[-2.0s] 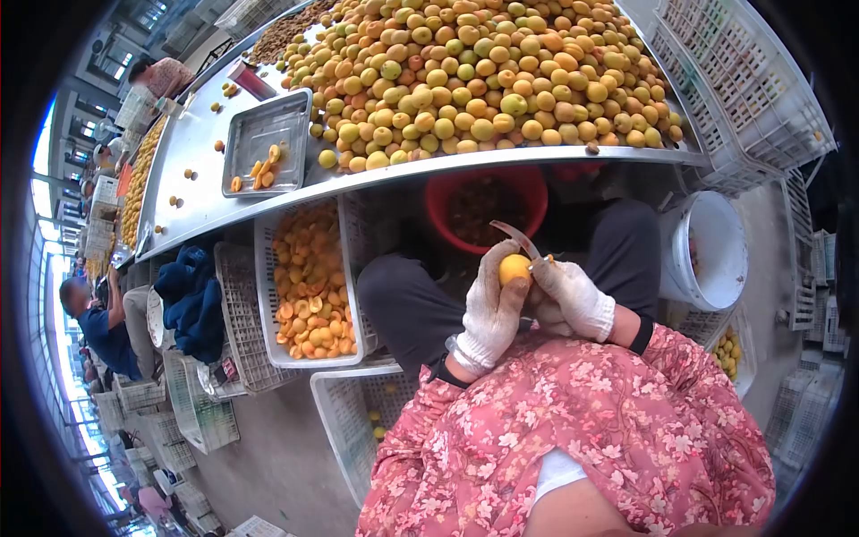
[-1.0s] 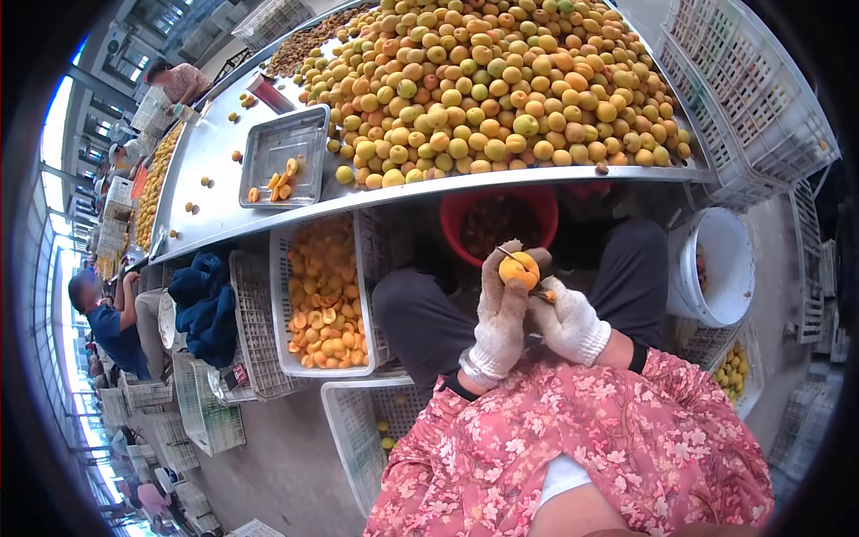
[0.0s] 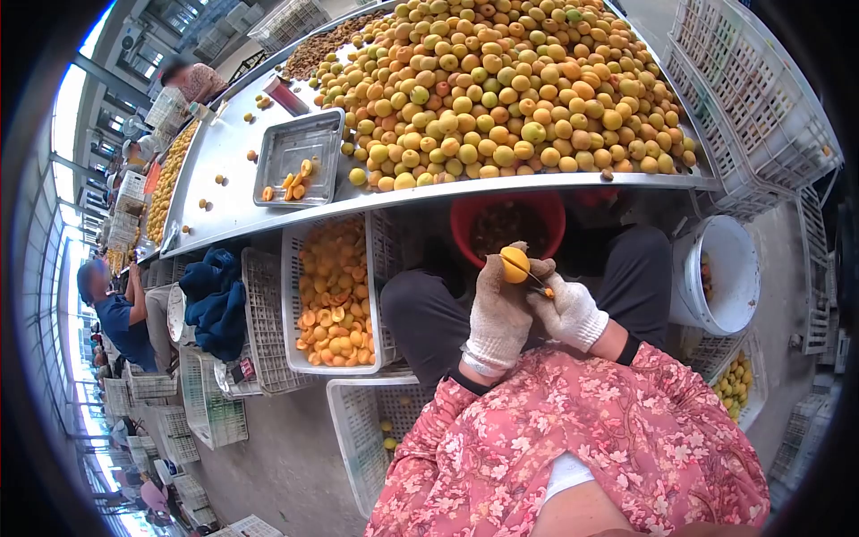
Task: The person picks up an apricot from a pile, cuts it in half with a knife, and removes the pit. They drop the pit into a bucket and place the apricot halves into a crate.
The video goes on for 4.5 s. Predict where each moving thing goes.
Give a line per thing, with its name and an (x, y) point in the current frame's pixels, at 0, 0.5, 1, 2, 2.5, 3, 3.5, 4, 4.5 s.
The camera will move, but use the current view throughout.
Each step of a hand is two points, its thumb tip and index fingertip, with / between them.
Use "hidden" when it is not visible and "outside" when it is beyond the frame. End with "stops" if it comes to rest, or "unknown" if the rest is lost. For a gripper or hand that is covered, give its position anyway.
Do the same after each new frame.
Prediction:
curved knife with red handle: (536, 279) (534, 281) (544, 297) (548, 296) (576, 256) (569, 260) (572, 268) (614, 244) (586, 250)
yellow apricot: (514, 264) (511, 271) (523, 287) (527, 287) (534, 281) (540, 292) (538, 318) (542, 328) (540, 320)
left hand: (484, 256)/(524, 245) (498, 264)/(522, 251) (537, 300)/(530, 261) (531, 304)/(532, 266) (535, 302)/(534, 265) (544, 305)/(543, 278) (531, 302)/(541, 286) (554, 335)/(555, 304) (550, 324)/(548, 299)
right hand: (527, 300)/(536, 278) (528, 308)/(534, 294) (538, 308)/(549, 292) (550, 307)/(551, 278) (563, 284)/(556, 259) (553, 288)/(548, 272) (554, 300)/(551, 294) (580, 252)/(573, 255) (551, 262)/(549, 257)

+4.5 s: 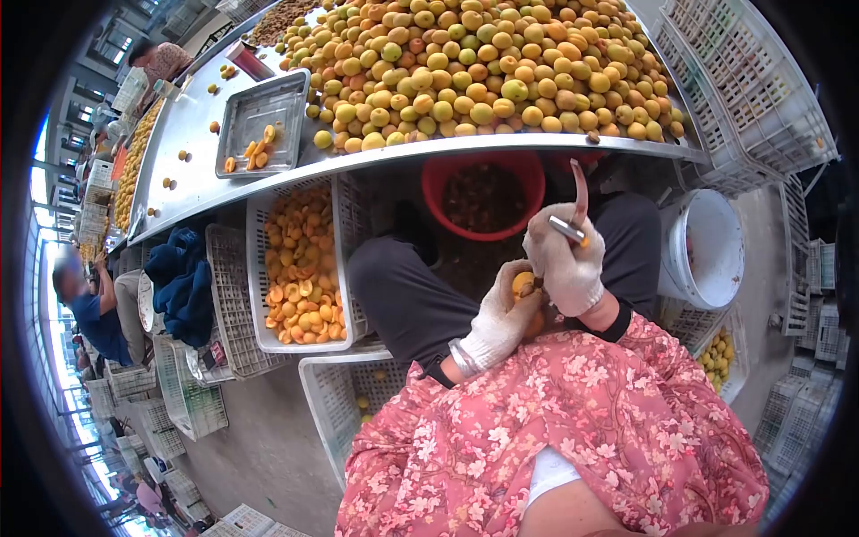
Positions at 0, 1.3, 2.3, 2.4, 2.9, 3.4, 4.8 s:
curved knife with red handle: (580, 212) (562, 202) (650, 105) (654, 100) (631, 83) (604, 162) (563, 192)
yellow apricot: (525, 289) (346, 224) hidden hidden hidden hidden hidden
orange apricot: hidden hidden hidden hidden hidden (575, 161) (537, 254)
left hand: (536, 294)/(533, 265) (352, 210)/(348, 208) (482, 162)/(497, 164) (490, 157)/(501, 160) (513, 165)/(520, 169) (572, 164)/(569, 146) (519, 234)/(540, 227)
right hand: (541, 224)/(538, 219) (537, 224)/(542, 226) (656, 105)/(655, 96) (647, 107)/(648, 98) (633, 98)/(640, 98) (580, 180)/(578, 138) (558, 223)/(562, 216)

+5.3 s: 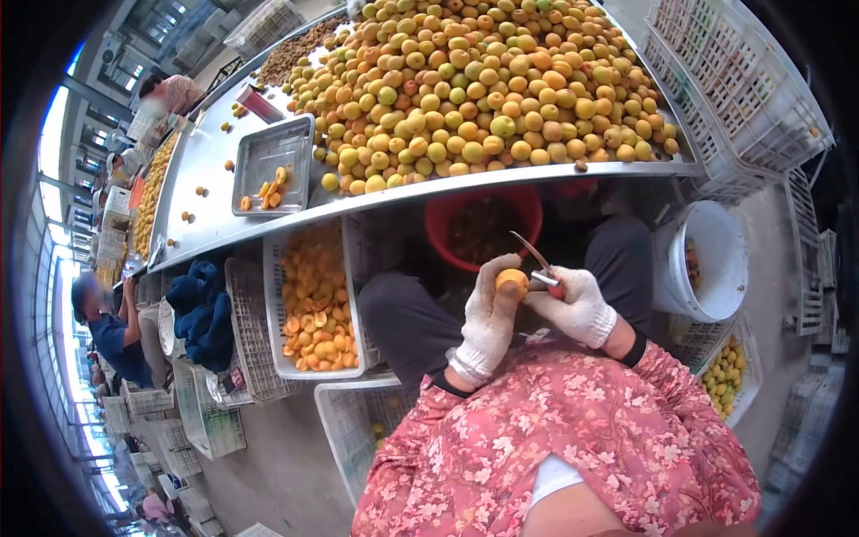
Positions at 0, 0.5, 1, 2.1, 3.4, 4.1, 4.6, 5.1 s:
curved knife with red handle: (544, 263) (563, 240) (527, 267) (515, 259) (501, 285) (505, 281) (501, 280) (490, 279)
orange apricot: (511, 283) (505, 284) (504, 288) (477, 277) stops
left hand: (509, 281)/(512, 263) (495, 282)/(509, 262) (502, 292)/(508, 265) (468, 286)/(480, 250) (442, 269)/(489, 246) (456, 268)/(484, 240) (442, 261)/(491, 246) (473, 268)/(481, 248)
right hand: (526, 303)/(526, 287) (554, 263)/(550, 271) (535, 293)/(522, 291) (524, 289)/(522, 308) (494, 305)/(498, 285) (501, 309)/(501, 290) (497, 304)/(500, 294) (490, 300)/(501, 291)

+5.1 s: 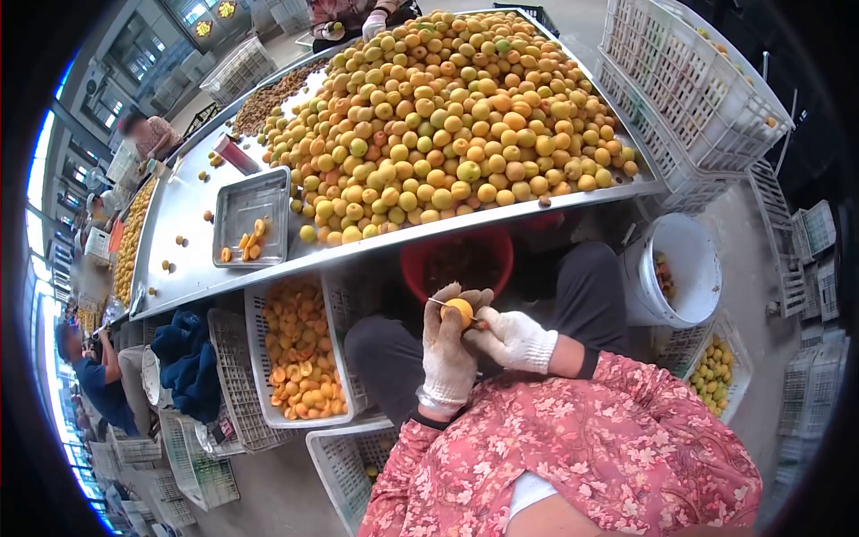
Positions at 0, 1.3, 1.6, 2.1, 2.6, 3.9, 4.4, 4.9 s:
curved knife with red handle: (467, 317) (497, 319) (502, 333) (541, 250) (536, 275) (537, 276) (560, 213) (511, 103)
orange apricot: (456, 313) (486, 321) (470, 320) (472, 335) (484, 345) (425, 314) hidden hidden
left hand: (450, 308)/(456, 289) (488, 337)/(478, 306) (452, 321)/(457, 302) (479, 337)/(476, 311) (497, 345)/(494, 327) (410, 298)/(419, 288) (328, 297)/(339, 289) (449, 286)/(441, 268)
right hand: (469, 337)/(479, 328) (492, 343)/(484, 307) (488, 343)/(477, 304) (500, 271)/(492, 255) (480, 297)/(479, 276) (521, 290)/(518, 291) (540, 222)/(547, 219) (505, 110)/(514, 102)

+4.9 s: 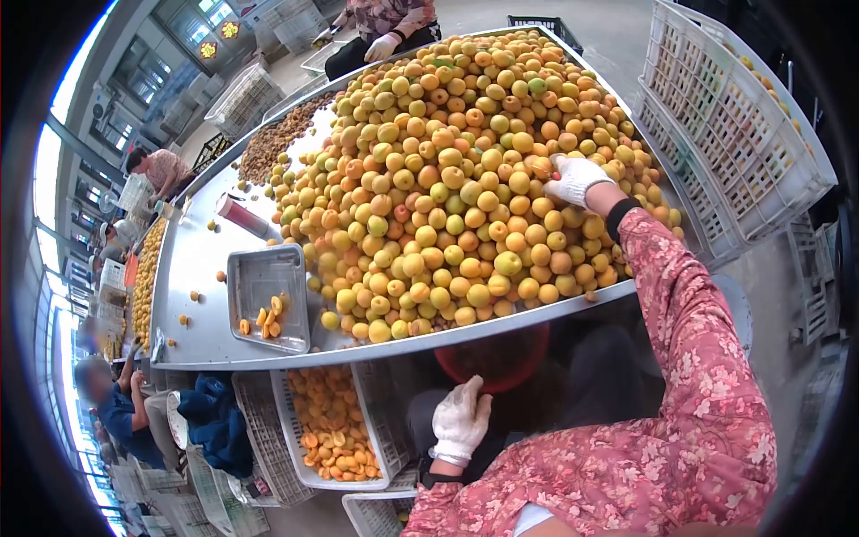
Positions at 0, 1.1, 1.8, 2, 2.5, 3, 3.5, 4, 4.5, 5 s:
curved knife with red handle: (556, 175) hidden (568, 189) (572, 186) hidden hidden hidden hidden (596, 152) (444, 229)
large orange apricot: hidden hidden (541, 180) (546, 178) (465, 248) (484, 255) stops
deep orange apricot: hidden hidden hidden hidden hidden hidden hidden (586, 162) (579, 167) (458, 212)
right hand: (550, 187)/(558, 171) (528, 162)/(543, 160) (538, 182)/(538, 175) (544, 174)/(546, 167) (472, 266)/(469, 242) (524, 184)/(518, 166) (560, 169)/(559, 162) (590, 178)/(589, 156) (575, 181)/(579, 165) (469, 240)/(454, 228)

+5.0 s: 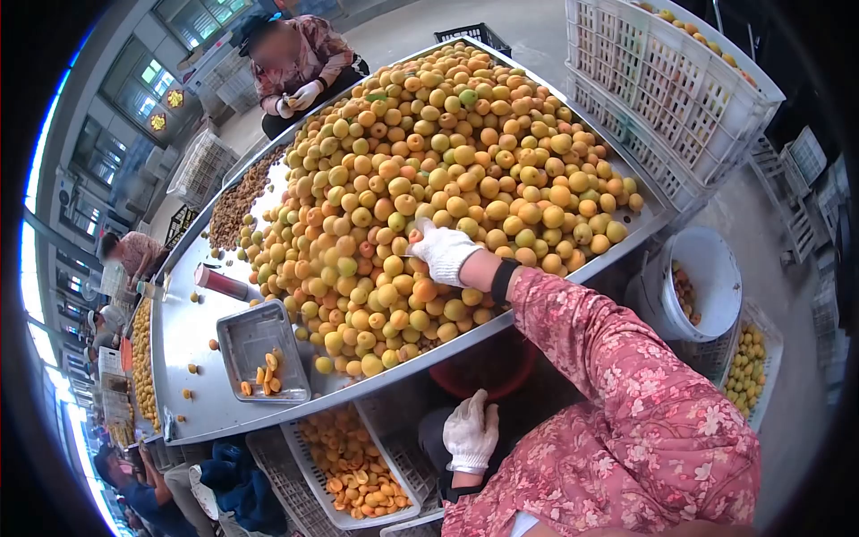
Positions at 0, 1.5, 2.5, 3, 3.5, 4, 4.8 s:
curved knife with red handle: (407, 255) (541, 331) (511, 410) (532, 449) (544, 441) (552, 450) (540, 445)
red-blushed apricot: hidden hidden (494, 431) (525, 466) (537, 464) (526, 460) (521, 469)
deep orange apricot: (416, 236) (412, 269) stops
left hand: (493, 406)/(484, 393) (430, 285)/(424, 259) (490, 445)/(488, 404) (534, 476)/(520, 446) (545, 467)/(534, 448) (525, 471)/(518, 437) (517, 479)/(520, 435)
right hand: (432, 260)/(416, 252) (538, 354)/(542, 344) (525, 433)/(520, 422) (547, 471)/(546, 458) (550, 457)/(551, 465) (563, 469)/(566, 477) (541, 466)/(539, 452)

